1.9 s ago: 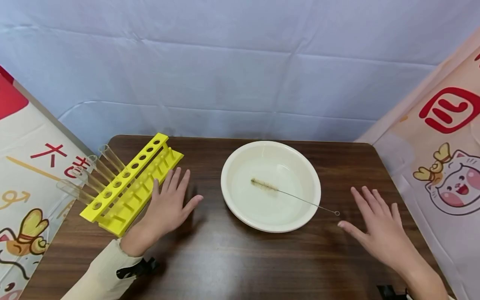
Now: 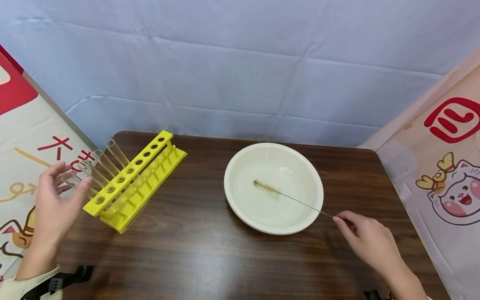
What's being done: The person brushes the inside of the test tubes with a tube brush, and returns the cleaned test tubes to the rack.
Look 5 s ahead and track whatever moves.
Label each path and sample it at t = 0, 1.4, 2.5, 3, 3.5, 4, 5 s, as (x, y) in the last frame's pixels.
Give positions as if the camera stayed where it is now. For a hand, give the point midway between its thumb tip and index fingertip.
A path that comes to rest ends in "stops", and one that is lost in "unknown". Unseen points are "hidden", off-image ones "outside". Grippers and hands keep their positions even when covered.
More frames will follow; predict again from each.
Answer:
clear glass test tube: (88, 194) (88, 193) (53, 176) (85, 171) (146, 177) (187, 174) (205, 174)
wire-handled test tube brush: (298, 200) (296, 200) (300, 202) (300, 202) (304, 198) (308, 196) (311, 180)
left hand: (84, 170) (104, 190) (64, 166) (101, 165) (167, 170) (202, 173) (225, 174)
right hand: (338, 220) (337, 219) (342, 222) (340, 220) (349, 212) (357, 205) (371, 193)

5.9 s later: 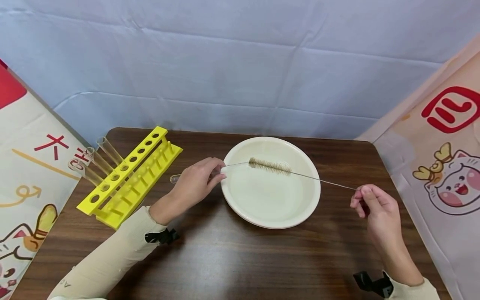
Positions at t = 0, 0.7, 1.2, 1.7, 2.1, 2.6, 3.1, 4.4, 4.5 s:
clear glass test tube: (209, 172) (212, 172) (217, 173) (222, 173) (225, 173) (228, 172) (231, 173) (243, 176) (244, 176)
wire-handled test tube brush: (305, 176) (309, 176) (312, 178) (305, 180) (297, 180) (290, 180) (280, 179) (256, 179) (256, 179)
left hand: (230, 172) (235, 172) (238, 176) (243, 176) (245, 176) (248, 176) (253, 178) (263, 181) (264, 182)
right hand: (365, 191) (368, 187) (370, 182) (364, 181) (357, 181) (348, 183) (337, 184) (307, 188) (309, 190)

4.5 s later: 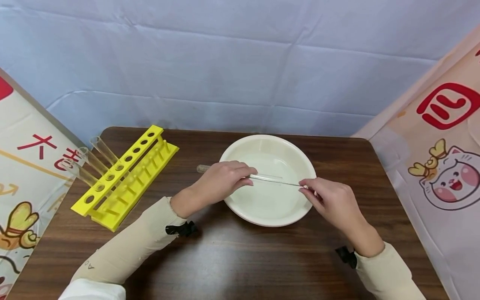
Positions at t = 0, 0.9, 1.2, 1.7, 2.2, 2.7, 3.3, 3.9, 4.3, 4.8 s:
clear glass test tube: (240, 175) (242, 177) (241, 177) (242, 177) (239, 176) (236, 175) (233, 174) (230, 171) (227, 170) (223, 170)
wire-handled test tube brush: (253, 178) (259, 180) (261, 179) (267, 181) (271, 183) (278, 183) (285, 183) (292, 181) (295, 182) (298, 184)
left hand: (260, 180) (262, 182) (261, 182) (261, 182) (258, 182) (254, 180) (253, 178) (249, 176) (246, 175) (242, 175)
right hand: (305, 188) (314, 193) (318, 194) (331, 193) (336, 193) (342, 194) (349, 196) (357, 197) (356, 200) (354, 193)

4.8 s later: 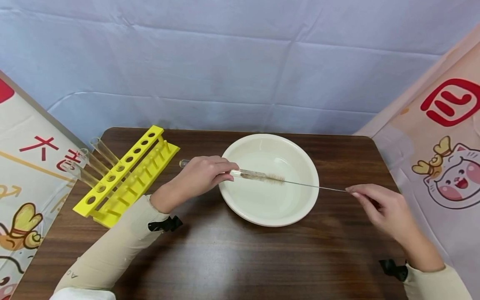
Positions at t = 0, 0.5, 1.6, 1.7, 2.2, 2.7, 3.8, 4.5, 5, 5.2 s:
clear glass test tube: (223, 170) (222, 171) (219, 170) (220, 169) (219, 170) (219, 170) (221, 170) (224, 170) (228, 170) (234, 171)
wire-handled test tube brush: (299, 183) (305, 185) (304, 188) (304, 187) (307, 182) (309, 182) (297, 184) (292, 184) (283, 181) (269, 180)
left hand: (242, 175) (241, 174) (240, 173) (240, 173) (239, 172) (239, 173) (241, 174) (244, 173) (249, 175) (253, 176)
right hand: (356, 192) (367, 191) (365, 199) (364, 200) (368, 191) (372, 191) (353, 196) (351, 195) (340, 195) (328, 197)

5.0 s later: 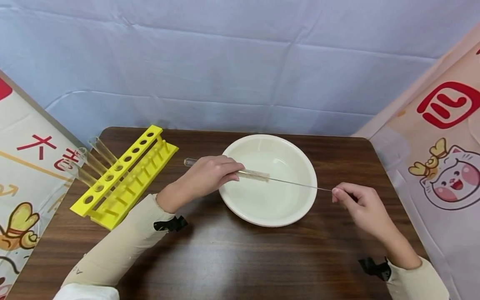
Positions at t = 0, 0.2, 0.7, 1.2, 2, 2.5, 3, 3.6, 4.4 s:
clear glass test tube: (227, 170) (232, 171) (237, 173) (239, 174) (239, 175) (239, 175) (241, 176) (236, 175) (233, 173)
wire-handled test tube brush: (281, 181) (267, 180) (255, 177) (251, 177) (255, 177) (260, 178) (268, 182) (275, 184) (276, 187)
left hand: (248, 175) (252, 176) (256, 179) (257, 180) (258, 179) (258, 180) (258, 180) (254, 181) (252, 179)
right hand: (338, 196) (326, 197) (312, 196) (305, 196) (311, 198) (323, 199) (333, 197) (341, 199) (335, 208)

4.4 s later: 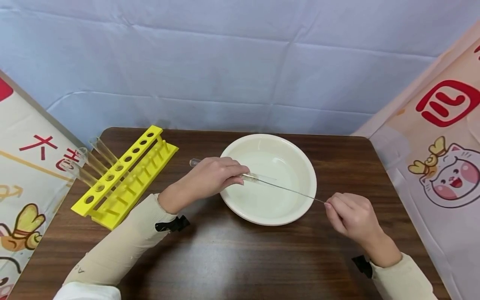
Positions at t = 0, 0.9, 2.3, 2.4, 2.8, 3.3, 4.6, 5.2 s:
clear glass test tube: (233, 172) (231, 170) (226, 170) (225, 170) (226, 170) (226, 171) (220, 170) (219, 171)
wire-handled test tube brush: (276, 186) (289, 181) (303, 182) (303, 182) (307, 181) (309, 183) stops
left hand: (252, 178) (250, 175) (243, 175) (243, 175) (244, 174) (243, 174) (238, 174) (238, 175)
right hand: (335, 206) (355, 195) (368, 196) (369, 196) (372, 196) (372, 193) (379, 192) (373, 194)

